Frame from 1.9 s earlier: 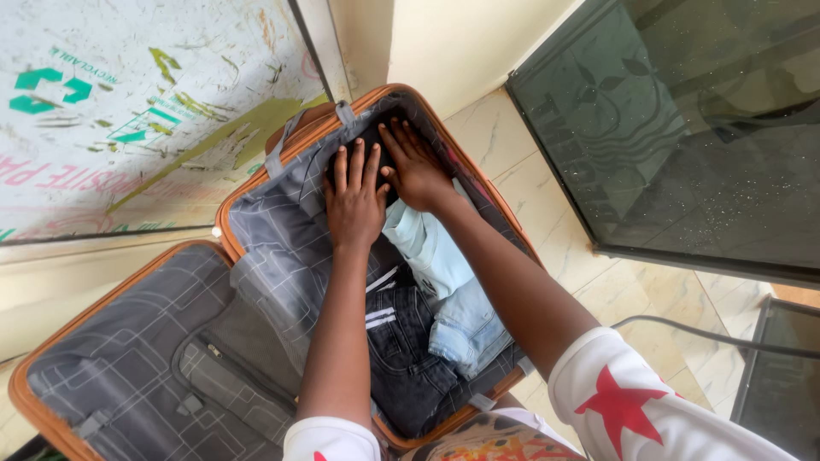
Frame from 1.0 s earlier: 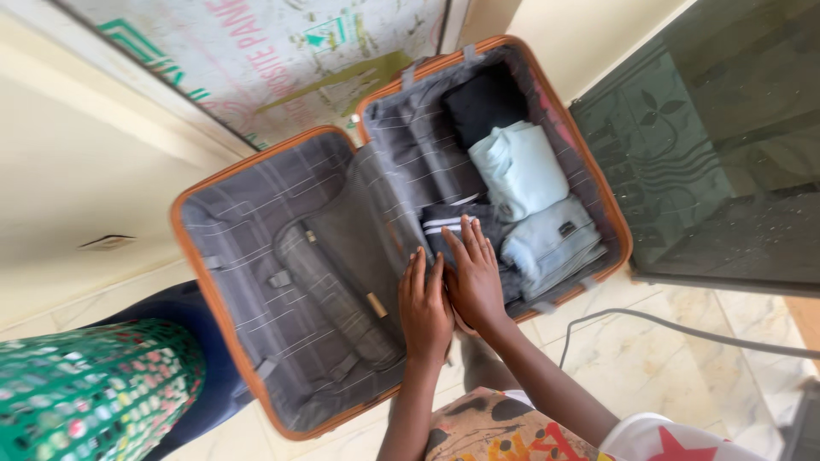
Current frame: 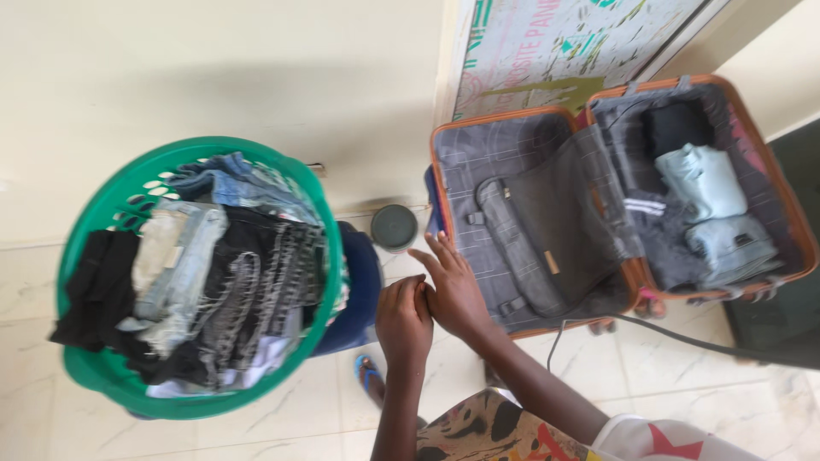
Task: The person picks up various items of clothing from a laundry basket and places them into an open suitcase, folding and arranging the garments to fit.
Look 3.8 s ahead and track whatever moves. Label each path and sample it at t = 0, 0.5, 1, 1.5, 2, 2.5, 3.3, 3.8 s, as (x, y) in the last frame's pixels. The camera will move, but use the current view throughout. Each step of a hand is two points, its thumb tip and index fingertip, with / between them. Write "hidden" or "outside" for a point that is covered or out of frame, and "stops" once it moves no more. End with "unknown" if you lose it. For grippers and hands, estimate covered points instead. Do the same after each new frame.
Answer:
dark grey acid-wash denim shorts: (254, 292) (254, 292) (254, 292) (256, 288) (151, 263) (212, 330) (424, 290) (503, 294)
pale blue frayed denim shorts: (176, 273) (176, 273) (199, 257) (211, 233) (194, 229) (213, 219) stops
left hand: (421, 287)/(420, 277) (234, 327)/(231, 312) (205, 306)/(175, 274) (180, 282)/(174, 273) (143, 266)/(123, 237) (157, 263)/(224, 264) (391, 333)/(410, 302) (461, 313)/(469, 305)
right hand: (427, 283)/(412, 250) (250, 329)/(239, 283) (221, 300)/(248, 230) (264, 268)/(247, 236) (209, 243)/(193, 246) (217, 439)/(204, 428) (496, 321)/(482, 319) (604, 298)/(551, 289)

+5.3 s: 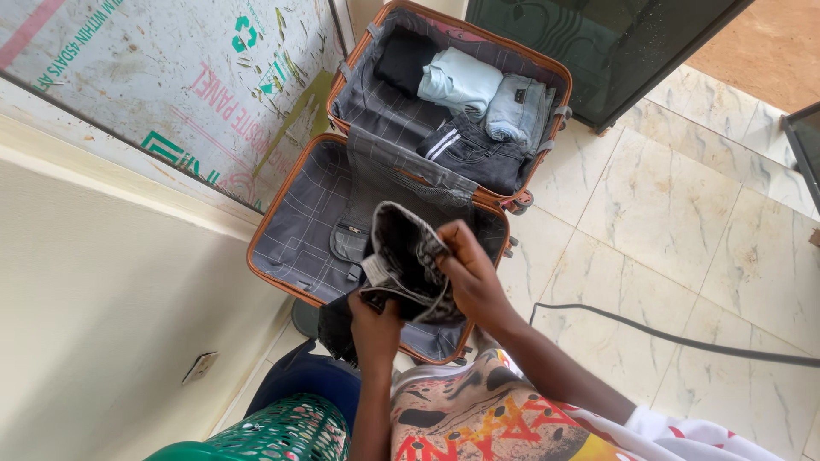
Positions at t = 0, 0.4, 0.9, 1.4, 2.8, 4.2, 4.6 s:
dark grey acid-wash denim shorts: (397, 275) (406, 215) (392, 272) (419, 278) (389, 304) (401, 240) (361, 272)
left hand: (390, 297)/(375, 292) (372, 281)/(372, 267) (340, 298)/(341, 281) (505, 345)/(518, 310) (290, 313)/(302, 306) (353, 307)/(363, 296) (393, 267)/(367, 250)
right hand: (437, 256)/(432, 245) (527, 186)/(541, 164) (446, 292)/(435, 288) (421, 301)/(411, 287) (426, 252)/(413, 246) (471, 172)/(454, 114) (391, 275)/(385, 280)

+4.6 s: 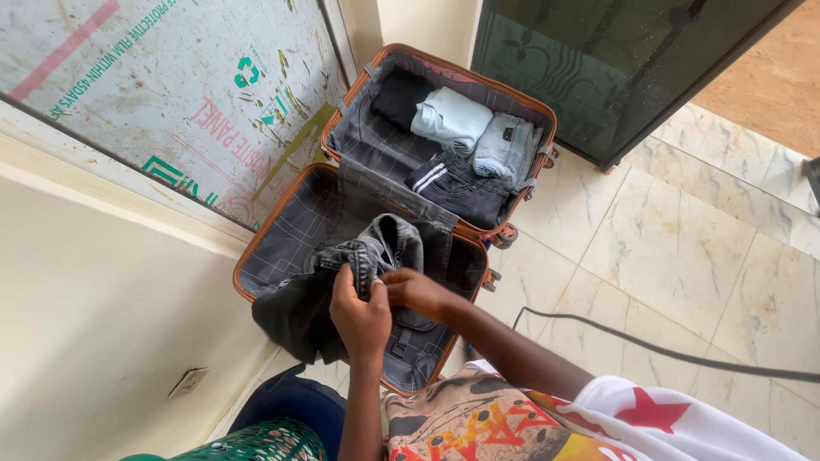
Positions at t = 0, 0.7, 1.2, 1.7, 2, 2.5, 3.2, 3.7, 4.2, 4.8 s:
dark grey acid-wash denim shorts: (346, 282) (391, 266) (421, 304) (368, 270) (365, 291) (387, 316) (369, 320) (373, 282) (367, 289) (354, 291)
left hand: (375, 279)/(353, 260) (370, 286)/(362, 277) (409, 317)/(417, 307) (240, 351)/(253, 341) (232, 316)/(247, 306) (338, 323)/(323, 287) (267, 293)/(274, 281) (306, 292)/(279, 286) (295, 323)/(253, 326) (240, 339)/(215, 320)
right hand: (377, 287)/(371, 292) (359, 292)/(353, 295) (404, 308)/(399, 312) (443, 177)/(434, 190) (436, 202)/(451, 193) (381, 247)/(377, 215) (415, 283)/(413, 255) (418, 187)/(445, 162) (432, 221)/(454, 200) (488, 196)/(483, 177)

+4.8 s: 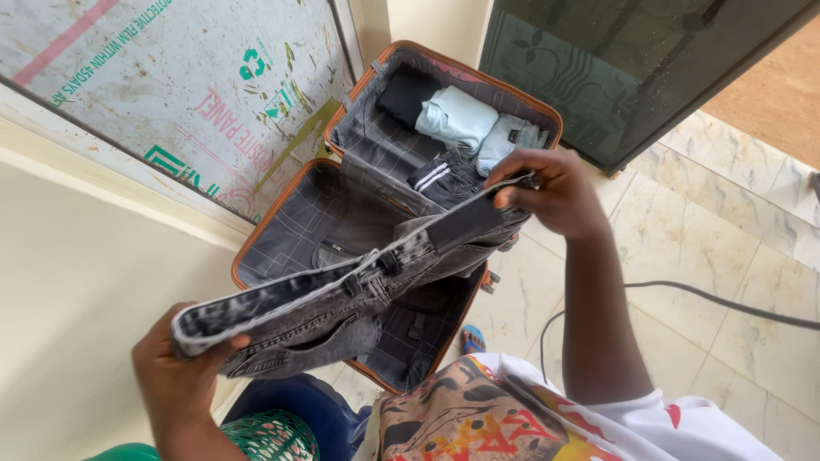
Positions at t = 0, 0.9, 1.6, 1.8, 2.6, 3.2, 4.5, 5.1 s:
dark grey acid-wash denim shorts: (359, 292) (356, 177) (364, 270) (320, 228) (393, 276) (379, 276) (339, 260) (375, 249)
left hand: (245, 333)/(222, 314) (374, 209)/(321, 189) (283, 255)/(274, 222) (235, 209)/(210, 180) (455, 370)/(448, 339) (404, 329)/(401, 337) (287, 272)/(256, 266) (335, 285)/(349, 276)
right hand: (495, 204)/(491, 186) (363, 179)/(351, 164) (366, 247)/(357, 194) (321, 195)/(305, 121) (475, 300)/(465, 297) (435, 275)/(434, 252) (358, 266)/(358, 241) (357, 217)/(355, 202)

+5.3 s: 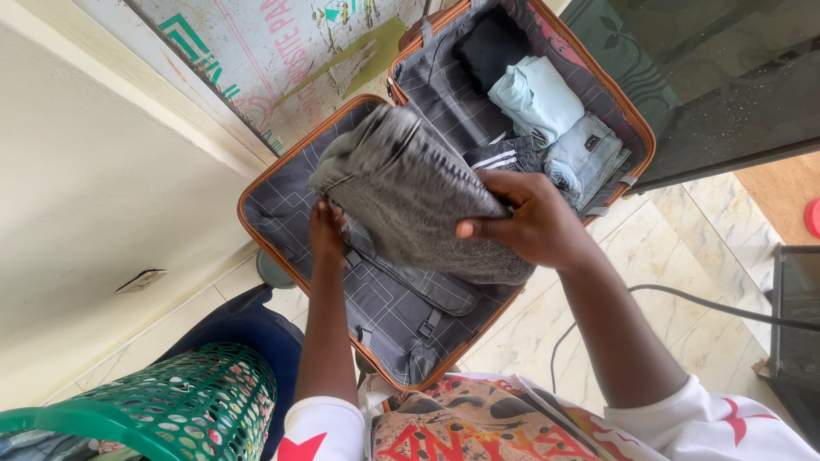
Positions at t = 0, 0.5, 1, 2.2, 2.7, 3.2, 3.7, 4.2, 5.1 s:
dark grey acid-wash denim shorts: (416, 199) (410, 283) (398, 256) (385, 241) (377, 233) (385, 245) (396, 248) (411, 267) (428, 247)
left hand: (321, 200)/(330, 208) (352, 232)/(345, 237) (441, 332)/(423, 278) (357, 254)/(333, 257) (401, 265)/(380, 235) (354, 256)/(321, 263) (345, 244)/(354, 257) (365, 225)/(369, 209) (391, 295)/(383, 266)
right hand: (462, 238)/(455, 191) (447, 346)/(428, 348) (450, 328)/(429, 323) (423, 225)/(440, 217) (401, 251)/(405, 219) (410, 271)/(419, 218) (409, 269)/(376, 253) (433, 264)/(418, 233) (468, 259)/(455, 246)

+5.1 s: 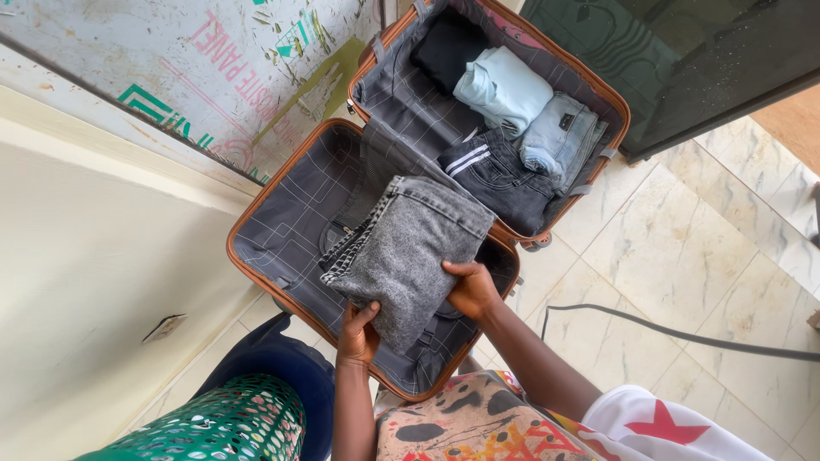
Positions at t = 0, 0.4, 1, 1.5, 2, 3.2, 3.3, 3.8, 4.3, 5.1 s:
dark grey acid-wash denim shorts: (407, 256) (395, 266) (380, 270) (368, 251) (363, 247) (407, 263) (407, 263) (411, 272) (410, 286) (414, 277)
left hand: (376, 310)/(369, 282) (354, 289)/(326, 279) (340, 276)/(335, 270) (327, 238)/(317, 242) (339, 251)/(336, 252) (374, 294)/(379, 287) (408, 305)/(414, 288) (444, 337)/(425, 306) (420, 363)/(424, 346) (425, 270)/(417, 266)
right hand: (448, 262)/(436, 250) (445, 302)/(443, 293) (410, 221)/(415, 214) (398, 191)/(405, 188) (375, 215)/(385, 173) (433, 311)/(438, 271) (421, 316)/(423, 279) (435, 319)/(423, 285) (450, 272)/(449, 257) (463, 304)/(458, 298)

